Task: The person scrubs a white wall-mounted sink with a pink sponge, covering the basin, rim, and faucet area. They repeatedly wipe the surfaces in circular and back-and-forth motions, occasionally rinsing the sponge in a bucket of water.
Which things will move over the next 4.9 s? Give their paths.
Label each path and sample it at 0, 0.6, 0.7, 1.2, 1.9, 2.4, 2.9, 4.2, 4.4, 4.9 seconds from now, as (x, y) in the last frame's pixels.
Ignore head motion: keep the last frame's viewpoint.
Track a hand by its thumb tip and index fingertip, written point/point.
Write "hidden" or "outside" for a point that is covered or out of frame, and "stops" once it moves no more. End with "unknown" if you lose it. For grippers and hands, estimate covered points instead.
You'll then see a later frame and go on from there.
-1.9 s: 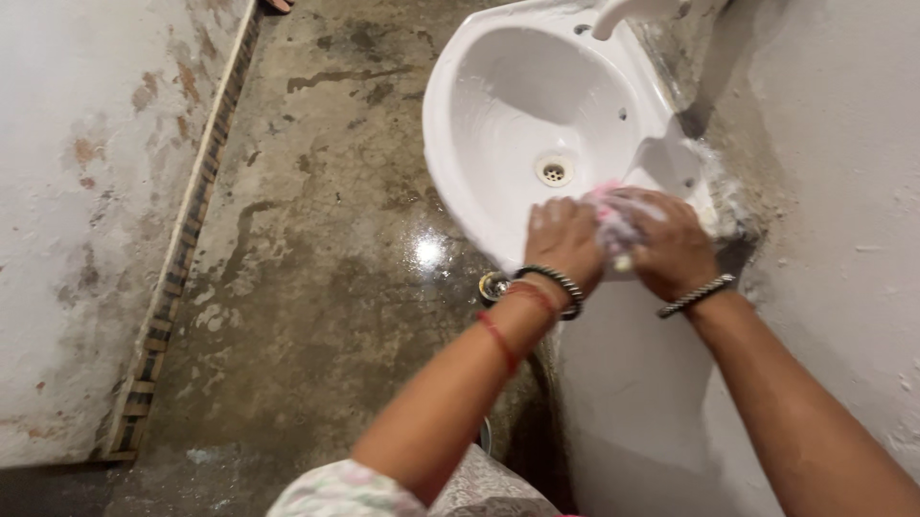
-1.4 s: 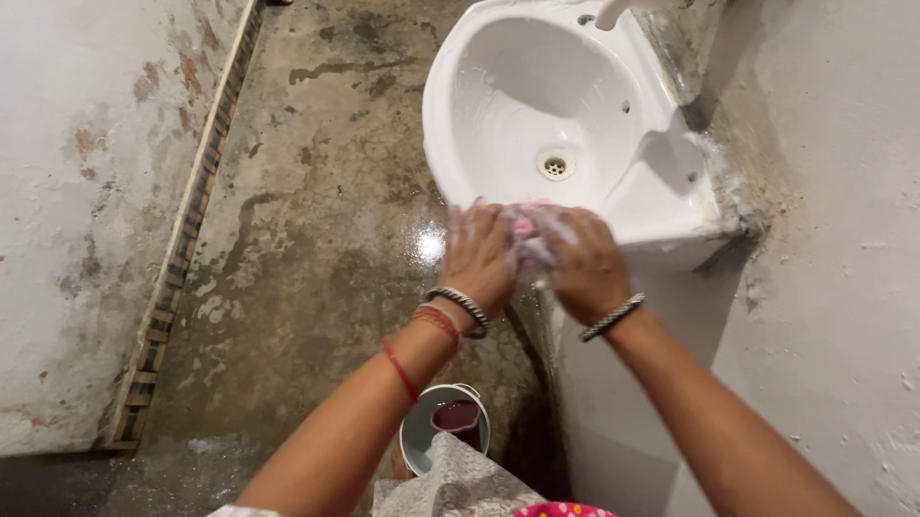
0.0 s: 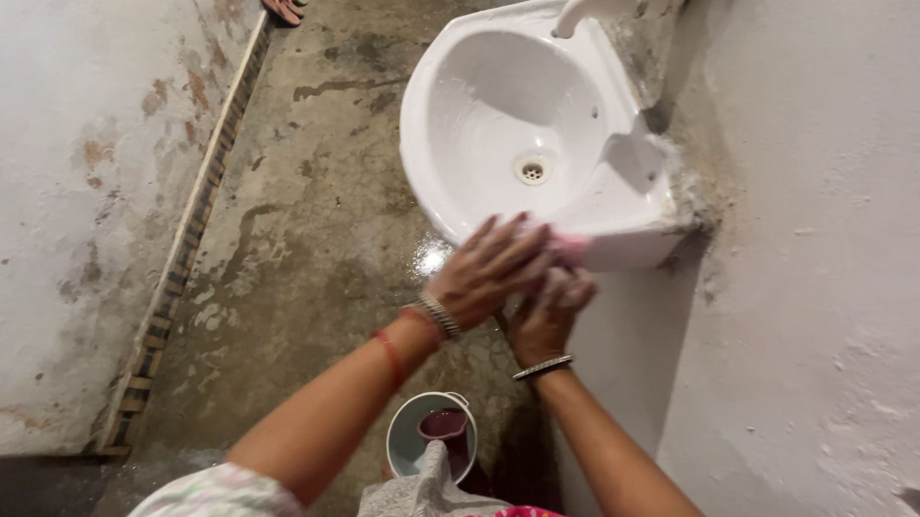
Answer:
pink soapy sponge: (559, 253) (611, 266) (577, 269) (633, 221) (595, 212) (465, 236) (433, 195) (434, 165) (434, 151) (431, 152)
left hand: (525, 273)/(565, 248) (578, 290)/(630, 264) (538, 290)/(587, 270) (629, 242)/(617, 201) (576, 232)/(577, 200) (471, 260)/(466, 205) (446, 215)/(435, 181) (425, 199)/(415, 157) (426, 185)/(414, 146) (427, 184)/(415, 144)
right hand: (539, 278)/(554, 268) (584, 281)/(616, 264) (555, 294)/(574, 277) (649, 239)/(644, 206) (607, 221)/(596, 198) (470, 262)/(481, 236) (467, 234)/(453, 184) (436, 201)/(420, 154) (437, 193)/(423, 145) (428, 180)/(416, 137)

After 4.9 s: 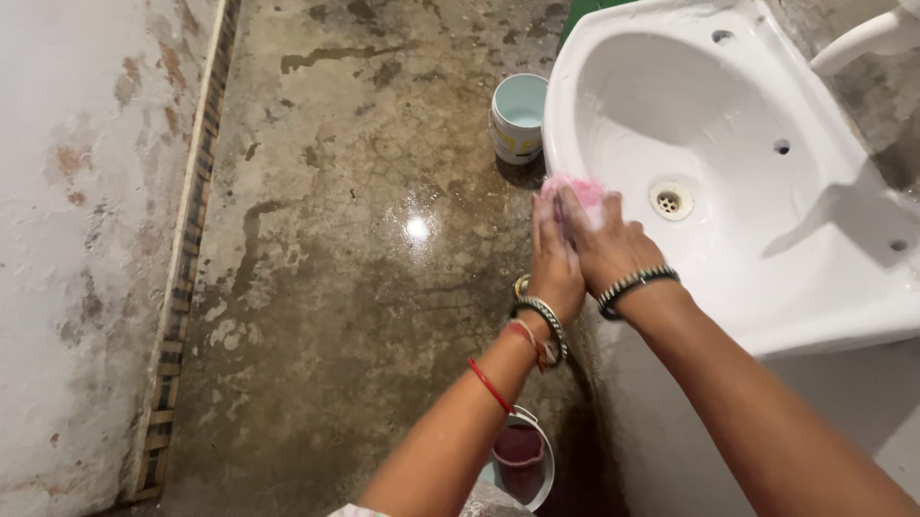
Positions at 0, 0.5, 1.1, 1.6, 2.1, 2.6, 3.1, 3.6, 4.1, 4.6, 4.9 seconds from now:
pink soapy sponge: (576, 198) (583, 197) (571, 137) (582, 162) (578, 166) (579, 183) (589, 154) (606, 118) (602, 120) (591, 160) (599, 147)
left hand: (563, 234)/(547, 184) (571, 233)/(551, 189) (554, 158)/(550, 125) (563, 196)/(563, 148) (561, 213)/(555, 142) (567, 237)/(552, 164) (572, 210)/(562, 132) (594, 172)/(580, 100) (596, 182)/(583, 124) (591, 213)/(582, 172) (574, 211)/(580, 157)
right hand: (581, 238)/(561, 181) (596, 250)/(568, 186) (571, 187)/(561, 125) (568, 204)/(570, 151) (571, 206)/(562, 144) (572, 220)/(562, 159) (582, 200)/(574, 136) (589, 165)/(590, 103) (583, 151)/(570, 102) (576, 175)/(559, 131) (578, 165)/(570, 118)

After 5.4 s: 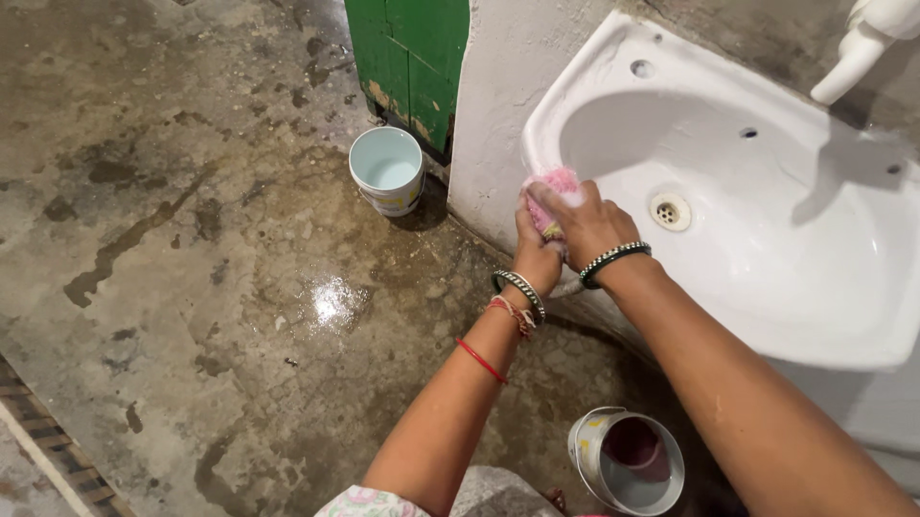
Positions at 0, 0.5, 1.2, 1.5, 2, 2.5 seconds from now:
pink soapy sponge: (553, 200) (562, 198) (555, 192) (586, 234) (593, 248) (593, 228)
left hand: (562, 242)/(524, 194) (567, 227)/(535, 202) (556, 220)/(525, 182) (587, 256)/(547, 214) (594, 274)/(553, 227) (591, 256)/(552, 215)
right hand: (569, 235)/(533, 192) (582, 242)/(545, 193) (575, 232)/(538, 181) (593, 260)/(559, 227) (608, 275)/(567, 234) (606, 260)/(567, 216)

